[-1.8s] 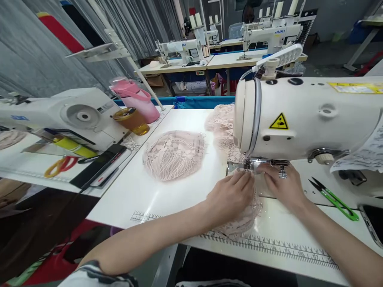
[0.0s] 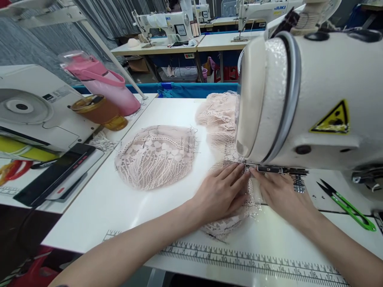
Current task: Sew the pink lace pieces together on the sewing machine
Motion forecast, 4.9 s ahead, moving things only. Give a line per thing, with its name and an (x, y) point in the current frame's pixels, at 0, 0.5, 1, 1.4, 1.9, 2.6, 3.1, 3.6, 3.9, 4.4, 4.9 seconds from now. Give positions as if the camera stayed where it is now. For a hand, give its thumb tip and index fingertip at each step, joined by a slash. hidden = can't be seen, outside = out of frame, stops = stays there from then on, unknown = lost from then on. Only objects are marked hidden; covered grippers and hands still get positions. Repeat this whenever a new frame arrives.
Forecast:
pink lace piece: (232, 201) (231, 200) (229, 189) (235, 188) (231, 182) (230, 180) (230, 178) (229, 177) (227, 176) (224, 172) (225, 171)
left hand: (249, 196)/(249, 174) (250, 196)/(249, 173) (232, 251)/(233, 237) (223, 213)/(224, 207) (242, 199)/(238, 207) (238, 206)/(244, 197) (241, 202)/(246, 193) (246, 198)/(251, 190) (239, 199)/(243, 193) (236, 193)/(239, 187) (234, 190)/(240, 181)
right hand: (266, 184)/(254, 171) (265, 181)/(255, 170) (265, 196)/(256, 201) (256, 212)/(254, 202) (257, 204)/(250, 198) (258, 200)/(249, 201) (260, 198)/(250, 198) (264, 192)/(252, 189) (258, 197)/(247, 195) (252, 194)/(243, 195) (254, 192)/(242, 189)

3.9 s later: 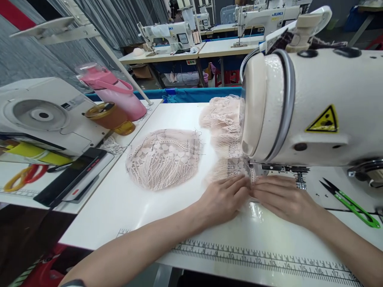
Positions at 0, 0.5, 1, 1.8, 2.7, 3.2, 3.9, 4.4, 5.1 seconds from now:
left hand: (245, 197)/(248, 192) (241, 192)/(244, 186) (239, 189)/(244, 181) (244, 195)/(252, 175) (237, 186)/(251, 178) (240, 187)/(245, 185) (241, 184)/(248, 181) (237, 185)/(250, 176) (236, 188)/(250, 176)
right hand: (262, 195)/(252, 193) (256, 193)/(248, 194) (258, 191)/(246, 188) (265, 184)/(253, 177) (264, 184)/(250, 180) (254, 186)/(249, 186) (254, 189)/(248, 185) (259, 186)/(248, 188) (259, 189)/(248, 191)

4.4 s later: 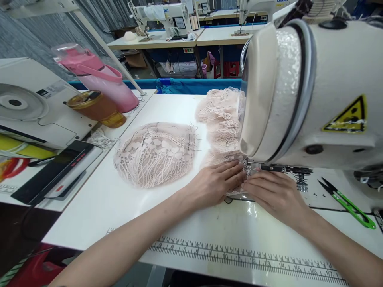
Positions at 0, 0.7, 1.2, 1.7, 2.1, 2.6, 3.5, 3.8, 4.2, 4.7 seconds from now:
left hand: (233, 183)/(246, 174) (232, 186)/(247, 174) (239, 189)/(246, 172) (244, 193)/(249, 171) (242, 191)/(249, 171) (237, 192)/(249, 177) (237, 188)/(247, 174) (239, 188)/(247, 173) stops

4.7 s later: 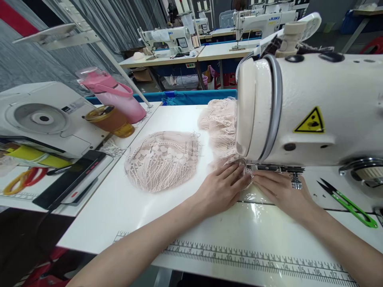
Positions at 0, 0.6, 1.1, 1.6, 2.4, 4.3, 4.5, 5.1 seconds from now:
pink lace piece: (230, 171) (230, 170) (228, 166) (228, 165) (228, 165) (227, 143) stops
pink lace piece: hidden hidden hidden hidden hidden (227, 207) (245, 227) (236, 208)
left hand: (243, 190)/(251, 175) (240, 191)/(250, 179) (236, 187)/(244, 175) (240, 190)/(245, 174) (244, 190)/(246, 173) (229, 215)/(231, 217) (256, 228)/(258, 210) (247, 198)/(253, 181)
right hand: (262, 182)/(252, 179) (257, 188)/(251, 182) (252, 189)/(247, 179) (253, 187)/(248, 174) (258, 185)/(250, 176) (263, 181)/(261, 170) (265, 179)/(258, 169) (267, 185)/(255, 188)

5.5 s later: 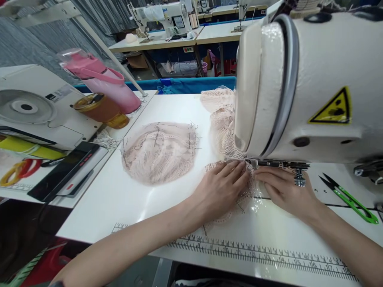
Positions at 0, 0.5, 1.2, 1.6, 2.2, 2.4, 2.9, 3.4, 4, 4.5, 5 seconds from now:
pink lace piece: (227, 194) (224, 194) (231, 187) (227, 192) (223, 188) (221, 187) (222, 187) (223, 185) (226, 182) (227, 180) (227, 175)
left hand: (241, 188)/(250, 172) (241, 193)/(253, 178) (243, 183)/(251, 170) (244, 191)/(253, 174) (242, 183)/(249, 168) (243, 181)/(248, 168) (243, 181)/(250, 168) (243, 180)/(250, 167) (222, 250)/(227, 217) (237, 195)/(239, 185) (238, 185)/(243, 184)
right hand: (267, 180)/(251, 175) (259, 176)/(250, 167) (261, 197)/(260, 197) unknown

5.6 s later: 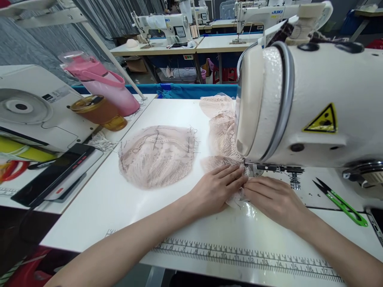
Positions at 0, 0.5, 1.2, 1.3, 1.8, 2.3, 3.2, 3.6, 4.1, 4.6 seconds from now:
left hand: (231, 195)/(247, 178) (231, 192)/(246, 175) (237, 191)/(246, 173) (238, 192)/(246, 174) (242, 193)/(249, 173) (233, 190)/(245, 180) (232, 190)/(245, 174) (228, 190)/(241, 175) (235, 191)/(242, 173) (240, 193)/(246, 175)
right hand: (254, 195)/(244, 195) (253, 191)/(242, 192) (257, 186)/(246, 185) (259, 184)/(248, 182) (261, 183)/(250, 177) (259, 185)/(247, 181) (255, 187)/(243, 187) (251, 189)/(241, 188) (258, 187)/(244, 185) (262, 183)/(250, 180)

